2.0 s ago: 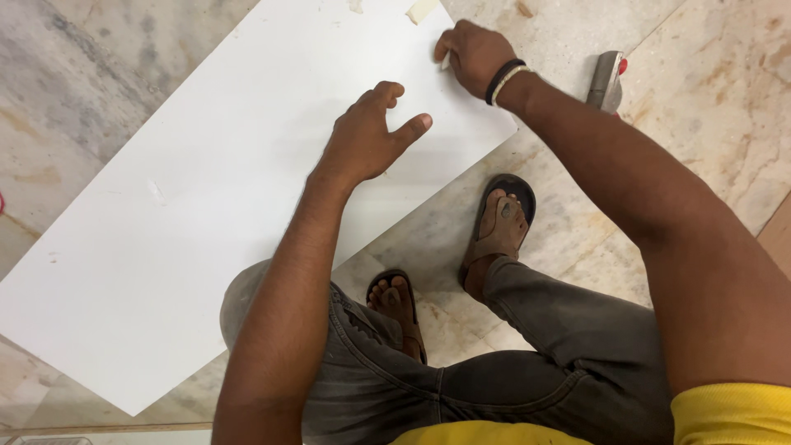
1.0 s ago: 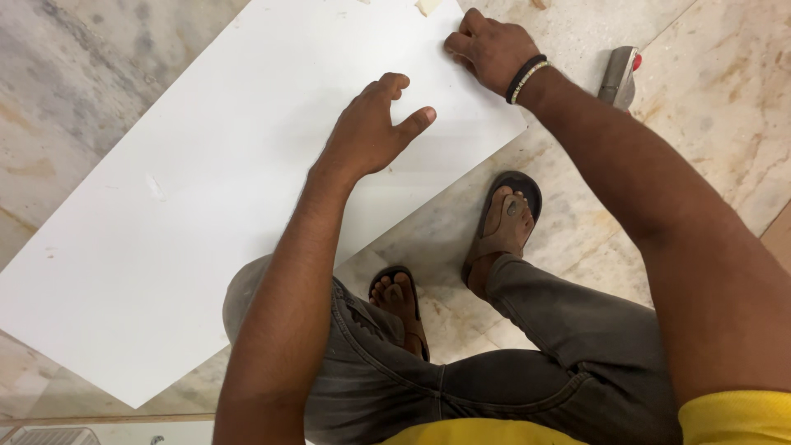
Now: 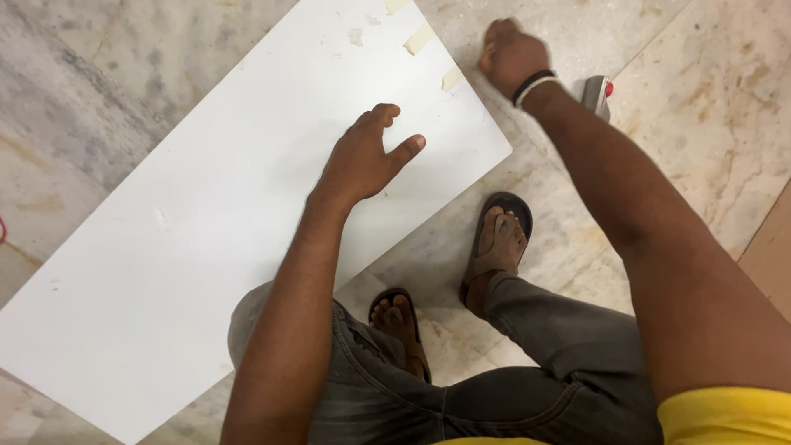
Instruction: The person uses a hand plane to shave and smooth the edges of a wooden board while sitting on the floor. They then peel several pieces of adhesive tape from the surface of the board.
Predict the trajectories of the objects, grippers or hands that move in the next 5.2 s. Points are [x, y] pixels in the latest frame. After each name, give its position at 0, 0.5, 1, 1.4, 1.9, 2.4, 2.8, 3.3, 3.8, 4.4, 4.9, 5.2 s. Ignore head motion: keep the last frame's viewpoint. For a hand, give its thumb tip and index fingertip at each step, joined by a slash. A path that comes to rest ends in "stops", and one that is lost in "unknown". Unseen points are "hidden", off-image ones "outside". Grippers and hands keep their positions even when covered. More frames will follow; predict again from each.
beige masking tape piece: [451, 79] [459, 72] [468, 65] [474, 59] [470, 55] [470, 56] [470, 46] hidden hidden hidden hidden hidden
beige masking tape piece: [419, 38] [419, 38] [419, 38] [419, 38] [419, 38] [419, 38] [419, 38] [419, 38] [408, 42] [402, 46] [424, 40] [433, 32]
left hand: [421, 140]/[392, 112] [421, 140]/[392, 111] [414, 143]/[383, 115] [412, 146]/[378, 114] [401, 168]/[359, 129] [398, 188]/[351, 129] [386, 185]/[346, 135] [381, 173]/[335, 130] [383, 120]/[279, 85] stops
right hand: [481, 50]/[485, 42] [447, 82]/[444, 79] [466, 65]/[470, 48] [464, 62]/[472, 62] [460, 63]/[472, 64] [459, 63]/[472, 60] [464, 57]/[469, 59] [500, 14]/[497, 17] [417, 39]/[418, 45] [406, 51]/[415, 37] outside [418, 41]/[437, 33]

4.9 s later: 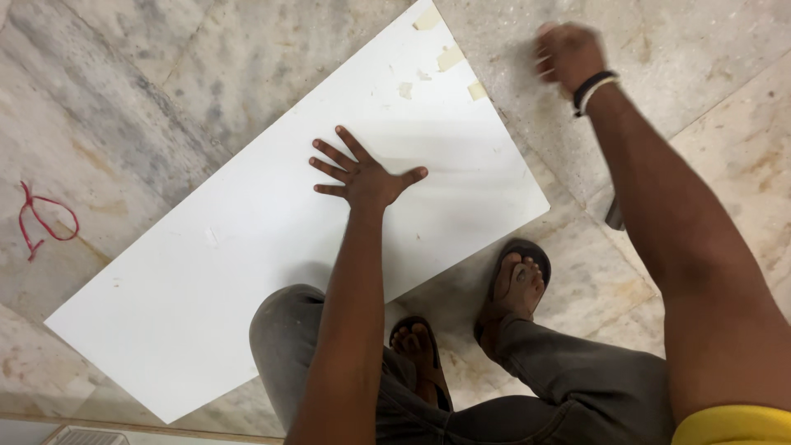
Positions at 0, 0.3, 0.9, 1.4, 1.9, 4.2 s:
beige masking tape piece: [477, 90] [488, 85] [567, 40] hidden hidden hidden
right hand: [542, 36]/[535, 49] [471, 97]/[492, 90] [549, 43]/[549, 39] [449, 71]/[456, 46] [452, 61]/[460, 51] unknown

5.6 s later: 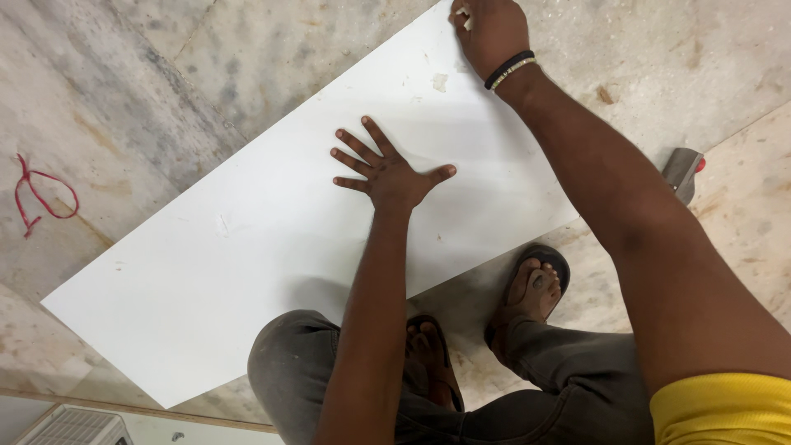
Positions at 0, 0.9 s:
right hand: [457, 14]/[459, 13] outside

